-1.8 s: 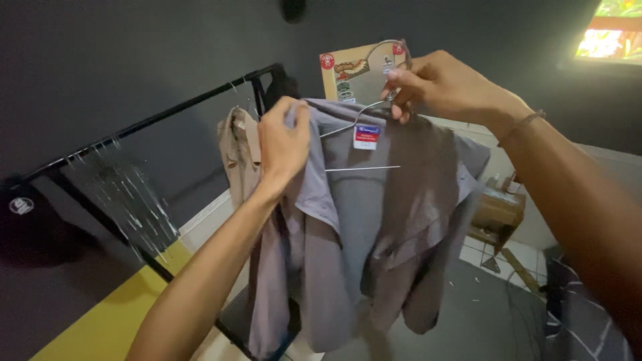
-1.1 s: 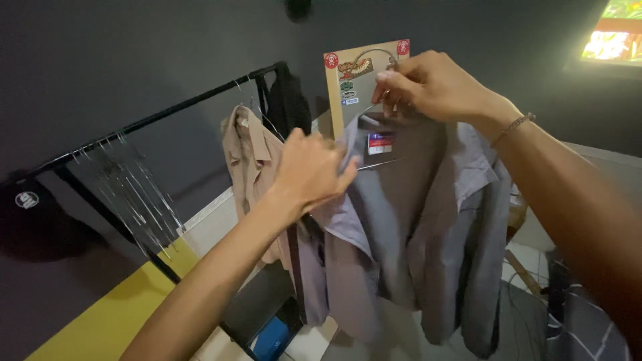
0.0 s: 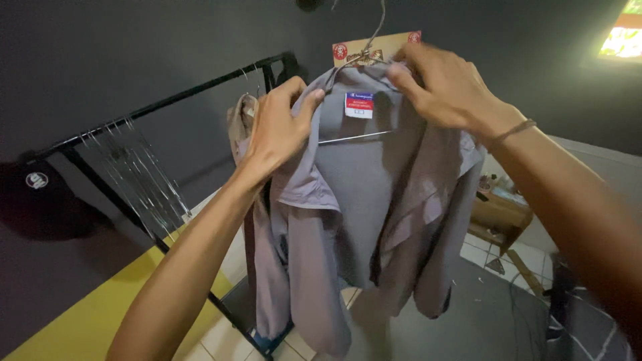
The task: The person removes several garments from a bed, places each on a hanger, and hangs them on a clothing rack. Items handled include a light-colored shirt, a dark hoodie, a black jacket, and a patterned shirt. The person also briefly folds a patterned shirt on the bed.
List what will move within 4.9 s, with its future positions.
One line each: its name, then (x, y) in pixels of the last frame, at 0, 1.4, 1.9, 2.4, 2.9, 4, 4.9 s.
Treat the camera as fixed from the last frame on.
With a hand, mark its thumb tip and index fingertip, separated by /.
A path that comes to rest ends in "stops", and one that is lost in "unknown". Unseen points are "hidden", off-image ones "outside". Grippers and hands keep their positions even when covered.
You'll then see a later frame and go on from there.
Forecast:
gray-purple collared jacket: (361, 196) (324, 199) (337, 204) (333, 215) (348, 213) (341, 230) (246, 186)
silver wire hanger: (363, 92) (314, 102) (318, 97) (352, 123) (358, 131) (323, 144) (221, 99)
left hand: (321, 92)/(307, 102) (266, 103)/(261, 117) (273, 99)/(267, 109) (309, 114)/(303, 115) (288, 133)/(285, 129) (277, 135)/(270, 139) (206, 120)/(195, 82)
right hand: (393, 70)/(400, 67) (429, 115)/(434, 112) (408, 76)/(409, 82) (366, 30)/(352, 53) (347, 42)/(356, 68) (340, 162)/(367, 155) (219, 116)/(233, 121)

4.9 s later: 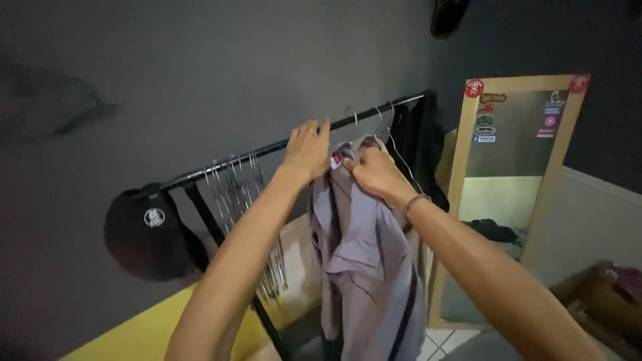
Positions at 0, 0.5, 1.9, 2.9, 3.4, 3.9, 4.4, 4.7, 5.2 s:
gray-purple collared jacket: (366, 256) (355, 229) (377, 231) (377, 231) hidden hidden hidden hidden hidden
silver wire hanger: (355, 142) (355, 134) (374, 134) hidden hidden hidden hidden hidden hidden
left hand: (326, 157)/(325, 115) (330, 165)/(332, 119) (340, 175)/(331, 117) outside unknown
right hand: (346, 161)/(358, 166) (346, 149)/(360, 158) (377, 191)/(374, 154) outside unknown

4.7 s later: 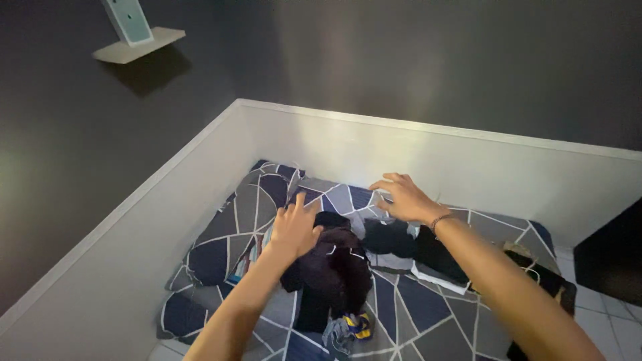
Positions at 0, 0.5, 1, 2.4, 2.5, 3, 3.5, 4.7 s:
dark hoodie with white drawstrings: (336, 271) (336, 271) (336, 271) (330, 265) (328, 265) (332, 227) (342, 215) (332, 287)
left hand: (320, 232)/(315, 202) (314, 234)/(311, 213) (315, 240)/(312, 228) (320, 246)/(315, 242) (319, 246)/(314, 240) (320, 187)/(318, 172) (309, 157)/(301, 146) (216, 133)/(227, 133)
right hand: (377, 207)/(370, 191) (364, 224)/(359, 209) (349, 237)/(346, 221) (327, 259)/(331, 260) (331, 251)/(332, 257) (343, 211)/(369, 201) (370, 154)/(374, 147) (378, 117)/(376, 98)

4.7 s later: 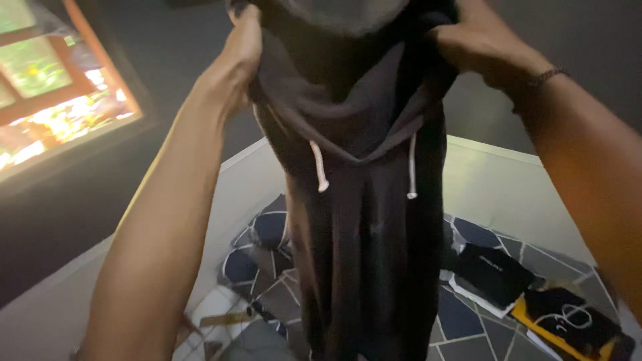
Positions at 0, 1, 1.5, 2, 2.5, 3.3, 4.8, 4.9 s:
dark hoodie with white drawstrings: (361, 191) (168, 268) outside outside hidden hidden hidden hidden
left hand: (272, 13)/(286, 37) outside outside unknown
right hand: (440, 31)/(442, 15) (72, 116)/(63, 92) outside unknown

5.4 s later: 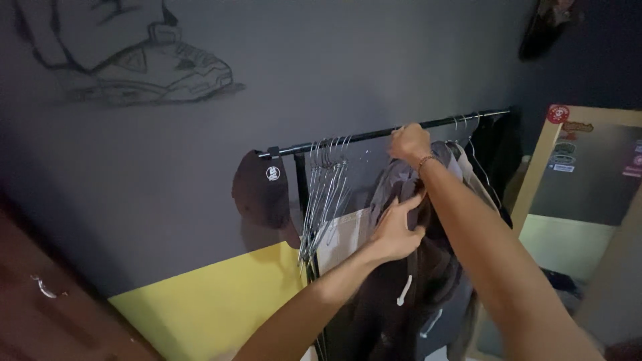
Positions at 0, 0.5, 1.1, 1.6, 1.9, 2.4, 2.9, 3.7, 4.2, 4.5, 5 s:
dark hoodie with white drawstrings: (406, 281) (408, 305) outside outside (473, 359) (485, 342) (465, 346) (468, 331) (493, 329) (518, 343) outside
silver wire hanger: hidden hidden hidden hidden outside outside (597, 296) outside outside outside outside
left hand: (422, 230)/(425, 187) (431, 232)/(451, 202) (465, 250)/(486, 244) (486, 242)/(490, 226) (529, 217)/(476, 180) (564, 248)/(518, 186) (529, 221)/(527, 206) (499, 201)/(507, 159) (514, 208)/(527, 160) (584, 221)/(595, 162) outside
right hand: (392, 143)/(397, 144) (452, 101)/(456, 102) (534, 82)/(544, 89) unknown

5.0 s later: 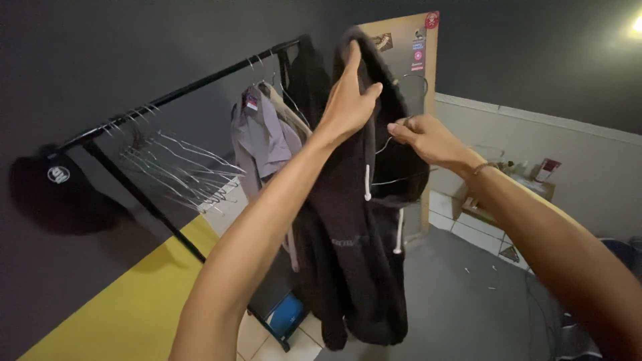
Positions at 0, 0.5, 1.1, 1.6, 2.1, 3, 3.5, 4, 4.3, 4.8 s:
dark hoodie with white drawstrings: (359, 206) (324, 231) (354, 219) (350, 209) (338, 225) (351, 223) (354, 223) (348, 238) (339, 241) (335, 226)
silver wire hanger: (416, 155) (427, 156) (405, 136) (398, 111) (383, 131) (340, 171) (347, 164) (348, 172) (342, 178) (330, 174)
left hand: (380, 84)/(353, 39) (405, 135)/(387, 121) (388, 124)/(363, 132) (379, 86)/(355, 106) (354, 101)/(342, 127) (314, 164)/(301, 172) (320, 153)/(310, 164) (320, 161)/(305, 170) (317, 165)/(301, 175) (303, 165)/(289, 176)
right hand: (388, 127)/(409, 146) (413, 118)/(418, 136) (374, 105)/(386, 125) (388, 169)/(411, 179) (386, 207)/(382, 205) (433, 100)/(423, 62) (443, 102)/(443, 56) (443, 149)/(411, 72) (439, 130)/(405, 82) (435, 96)/(433, 108)

